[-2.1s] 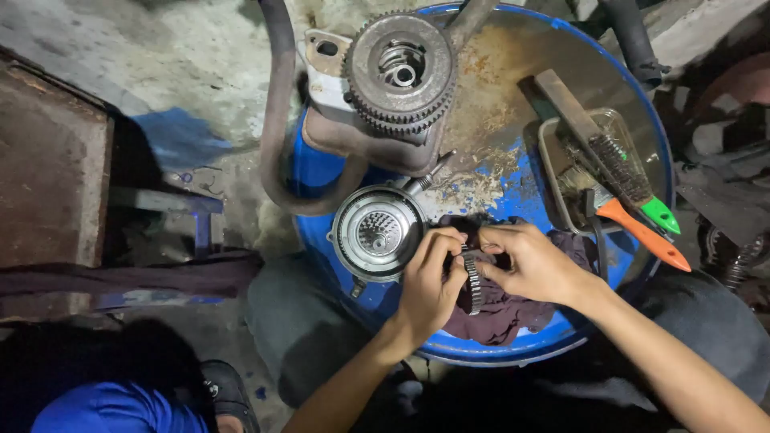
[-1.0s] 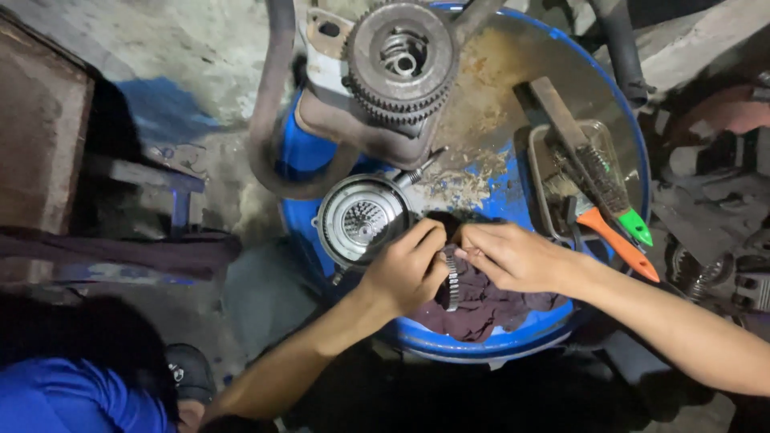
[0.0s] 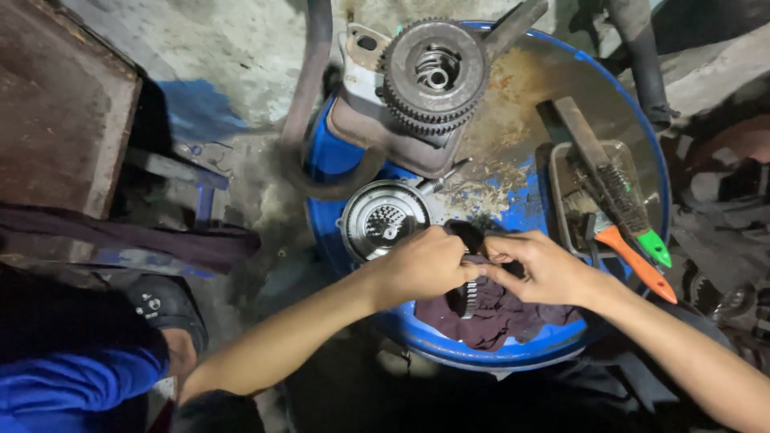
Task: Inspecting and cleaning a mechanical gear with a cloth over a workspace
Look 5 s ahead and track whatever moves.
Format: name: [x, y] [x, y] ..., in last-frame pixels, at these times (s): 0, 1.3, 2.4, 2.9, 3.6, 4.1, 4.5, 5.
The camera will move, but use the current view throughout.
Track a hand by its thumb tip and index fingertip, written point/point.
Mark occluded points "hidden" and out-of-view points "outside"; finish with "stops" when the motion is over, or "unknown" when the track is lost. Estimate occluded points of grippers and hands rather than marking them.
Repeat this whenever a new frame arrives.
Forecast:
small toothed metal gear: [469, 289] [481, 289] [477, 272] stops
dark maroon cloth: [494, 310] [508, 303] [505, 297] stops
left hand: [470, 264]/[451, 273] [482, 267]/[472, 293] [482, 257]/[462, 285] [481, 268]/[461, 283] [480, 263]/[461, 282] [483, 253]/[465, 283] [484, 260]/[465, 285] [486, 261]/[461, 290]
right hand: [482, 270]/[506, 268] [478, 266]/[509, 263] [485, 262]/[514, 260] [484, 266]/[517, 262] [490, 270]/[521, 257] [486, 264]/[522, 255] [485, 266]/[520, 257] [483, 270]/[510, 259]

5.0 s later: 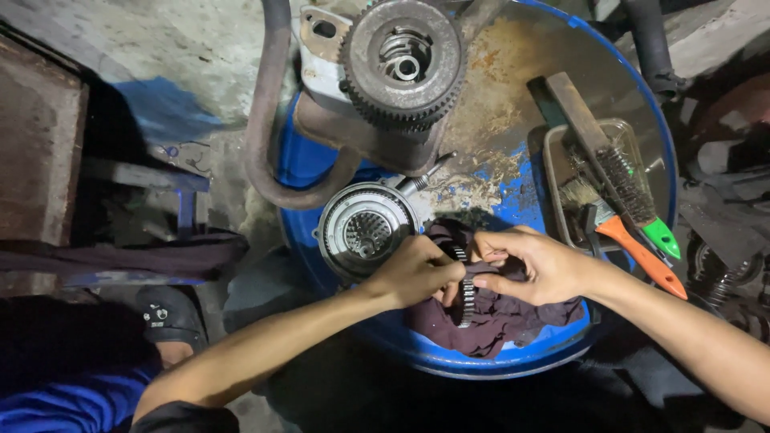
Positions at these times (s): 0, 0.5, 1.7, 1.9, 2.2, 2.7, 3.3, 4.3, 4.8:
left hand: [474, 272]/[449, 306] [474, 269]/[452, 299] [476, 271]/[455, 298] [475, 274]/[460, 300] [472, 277]/[462, 299] [474, 279]/[457, 296] [472, 274]/[465, 273] [478, 286]/[462, 267] [477, 289]/[472, 235]
right hand: [472, 281]/[501, 268] [484, 283]/[494, 275] [478, 277]/[513, 259] [482, 273]/[512, 260] [484, 275]/[512, 263] [494, 280]/[479, 260] [493, 275]/[495, 267] [481, 269]/[523, 246] [484, 256]/[521, 237]

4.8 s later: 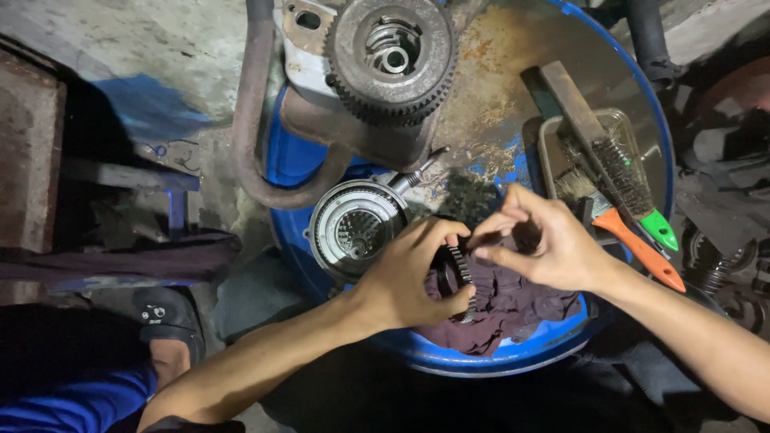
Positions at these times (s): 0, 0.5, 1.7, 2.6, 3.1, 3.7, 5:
small toothed metal gear: [458, 275] [466, 289] [470, 286] [467, 292] [463, 283] [467, 284] [458, 297]
dark maroon cloth: [500, 301] [502, 304] [506, 301] [498, 314] [499, 311] [502, 307] [495, 327]
left hand: [471, 288]/[465, 233] [464, 260]/[467, 258] [483, 312]/[461, 248] [477, 317]/[468, 243] [476, 314]/[469, 236] [487, 315]/[473, 244] [461, 339]/[470, 235]
right hand: [479, 254]/[516, 234] [478, 266]/[511, 240] [478, 258]/[512, 239] [481, 279]/[499, 285] [485, 265]/[500, 268] [476, 261]/[525, 262] [483, 292]/[511, 291]

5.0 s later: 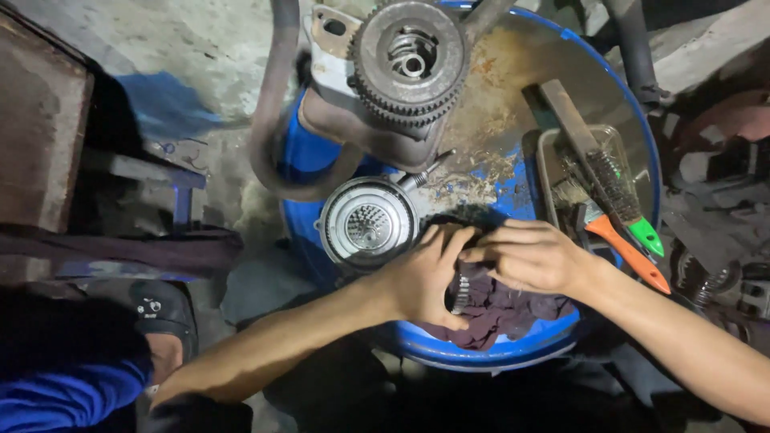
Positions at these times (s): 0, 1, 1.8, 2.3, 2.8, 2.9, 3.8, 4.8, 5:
small toothed metal gear: [461, 286] [471, 268] [459, 267] [462, 268] [462, 275] [464, 273] [458, 266] [456, 271] [457, 275]
dark maroon cloth: [497, 306] [499, 293] [493, 296] [504, 285] [499, 296] [499, 298] [499, 299] [499, 288] [497, 288]
left hand: [462, 326]/[474, 228] [458, 298]/[485, 215] [456, 307]/[472, 211] [455, 305]/[469, 213] [457, 305]/[465, 214] [457, 310]/[467, 217] [466, 306]/[470, 215] [485, 308]/[462, 226] [487, 314]/[464, 232]
right hand: [488, 271]/[512, 274] [484, 247]/[536, 252] [488, 253]/[493, 262] [487, 239]/[537, 246] [476, 252]/[487, 259] [478, 249]/[488, 255] [487, 258]/[497, 265] [460, 253]/[513, 248] [464, 256]/[516, 260]

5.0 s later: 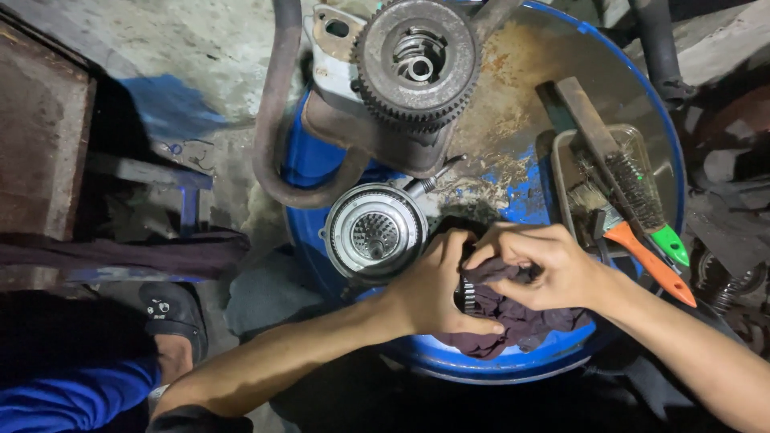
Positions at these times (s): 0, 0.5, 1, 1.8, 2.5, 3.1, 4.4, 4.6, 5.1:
left hand: [498, 332]/[474, 243] [500, 332]/[479, 240] [494, 336]/[477, 252] [478, 261]/[481, 252] [471, 274]/[475, 251] [471, 276]/[475, 252] [489, 335]/[477, 262] [490, 335]/[479, 257] [484, 330]/[474, 249]
right hand: [475, 274]/[530, 278] [473, 259]/[524, 238] [467, 274]/[524, 267] [474, 276]/[540, 260] [501, 253]/[503, 265] [495, 262]/[485, 261] [485, 272]/[467, 246] [486, 278]/[472, 258] [479, 275]/[473, 278]

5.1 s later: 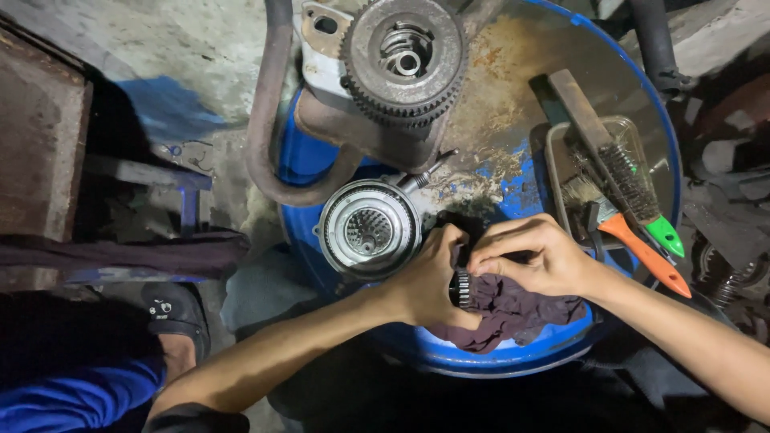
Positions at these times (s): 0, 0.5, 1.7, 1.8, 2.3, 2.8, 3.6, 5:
left hand: [476, 323]/[467, 243] [476, 321]/[470, 255] [474, 323]/[470, 262] [477, 325]/[471, 255] [472, 324]/[467, 257] [472, 328]/[466, 261] [477, 331]/[473, 274] [474, 326]/[468, 263]
right hand: [469, 268]/[463, 271] [463, 260]/[457, 264] [474, 264]/[472, 277] [475, 266]/[472, 276] [478, 258]/[476, 264] [480, 248]/[475, 252] [469, 264]/[464, 273] [473, 256]/[468, 261]

